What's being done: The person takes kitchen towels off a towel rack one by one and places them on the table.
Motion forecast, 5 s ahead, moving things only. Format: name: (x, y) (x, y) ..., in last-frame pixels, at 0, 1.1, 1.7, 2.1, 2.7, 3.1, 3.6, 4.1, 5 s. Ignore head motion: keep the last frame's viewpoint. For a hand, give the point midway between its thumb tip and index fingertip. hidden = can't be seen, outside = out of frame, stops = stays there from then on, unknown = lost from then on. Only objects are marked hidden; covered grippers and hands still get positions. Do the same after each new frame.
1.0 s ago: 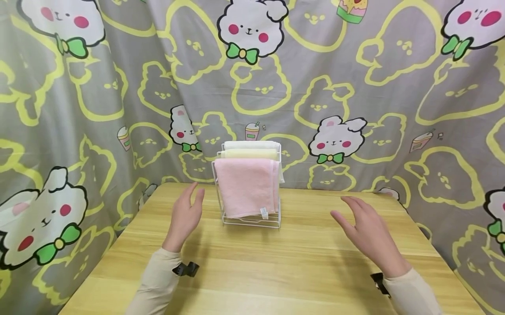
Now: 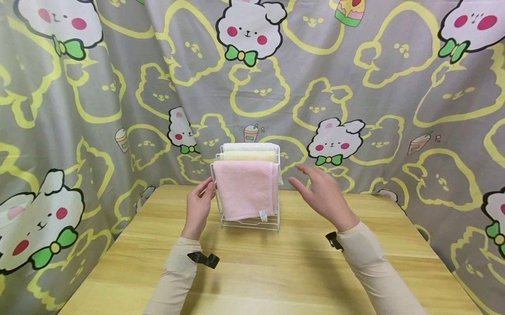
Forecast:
right hand: (293, 173) (253, 158) (247, 161) (244, 164) (243, 165) (243, 164) (245, 159) (246, 160) (259, 165)

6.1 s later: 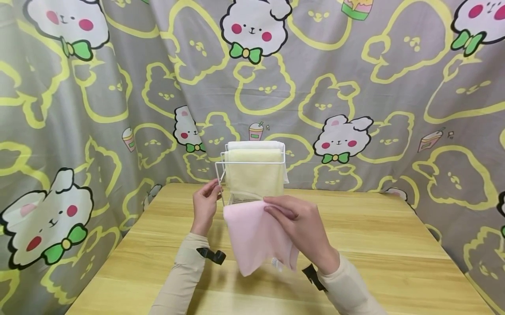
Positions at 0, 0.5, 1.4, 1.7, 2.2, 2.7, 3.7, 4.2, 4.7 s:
pink towel: (257, 236) (256, 258) (255, 253) (258, 251) (258, 255) (258, 256) stops
right hand: (265, 207) (257, 227) (256, 221) (262, 219) (263, 223) (266, 225) (272, 228) (273, 222) (276, 209)

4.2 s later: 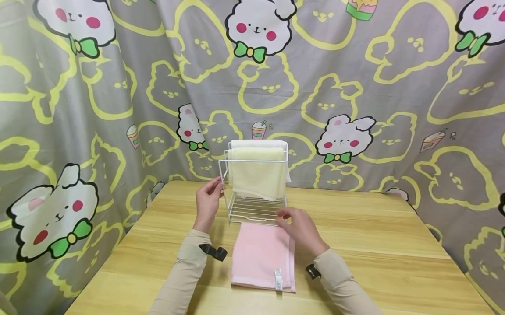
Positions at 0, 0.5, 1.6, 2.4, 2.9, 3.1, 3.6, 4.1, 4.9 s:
pale yellow towel: (258, 173) (258, 173) (258, 173) (258, 173) (258, 173) (258, 172) (258, 173) (256, 170) (257, 155)
right hand: (276, 220) (278, 207) (273, 152) (260, 143) (258, 149) (259, 150) (260, 151) (260, 145) (265, 126)

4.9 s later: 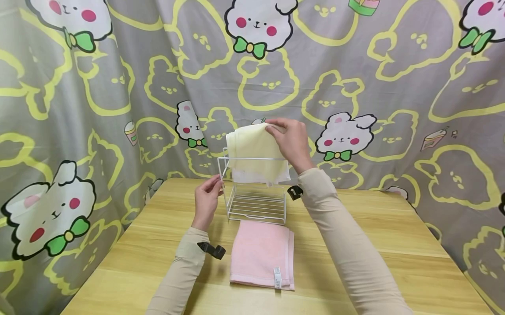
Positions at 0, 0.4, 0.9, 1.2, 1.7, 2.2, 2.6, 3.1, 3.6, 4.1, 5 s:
pale yellow towel: (257, 153) (258, 143) (261, 143) (263, 147) (268, 161) (279, 171) (302, 194) (310, 215) (319, 241) (325, 262) (325, 262)
right hand: (265, 124) (270, 121) (277, 123) (283, 130) (296, 146) (307, 154) (316, 164) (320, 191) (328, 213) (332, 230) (331, 224)

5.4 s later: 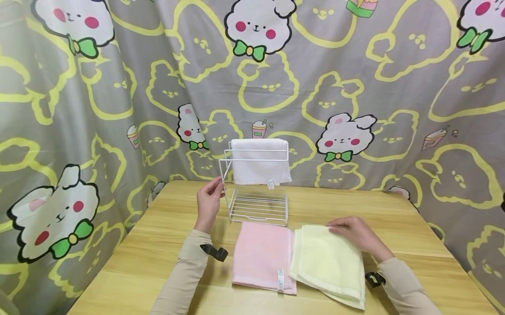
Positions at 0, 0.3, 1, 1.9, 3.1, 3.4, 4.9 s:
right hand: (329, 229) (329, 231) (329, 231) (335, 212) (300, 145) (284, 136) (263, 140)

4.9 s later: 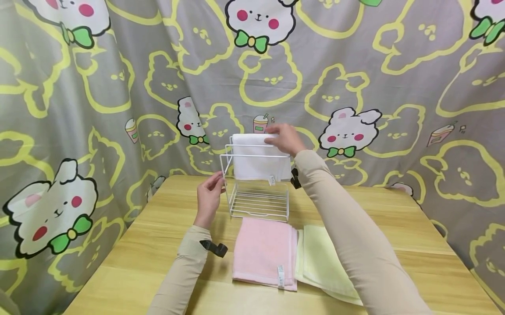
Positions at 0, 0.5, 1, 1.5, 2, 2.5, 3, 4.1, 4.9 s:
white towel: (261, 157) (263, 158) (264, 154) (265, 152) (267, 148) (270, 141) (279, 131) (319, 144) (335, 187)
right hand: (265, 136) (267, 136) (267, 131) (269, 126) (274, 121) (281, 117) (294, 109) (336, 116) (347, 154)

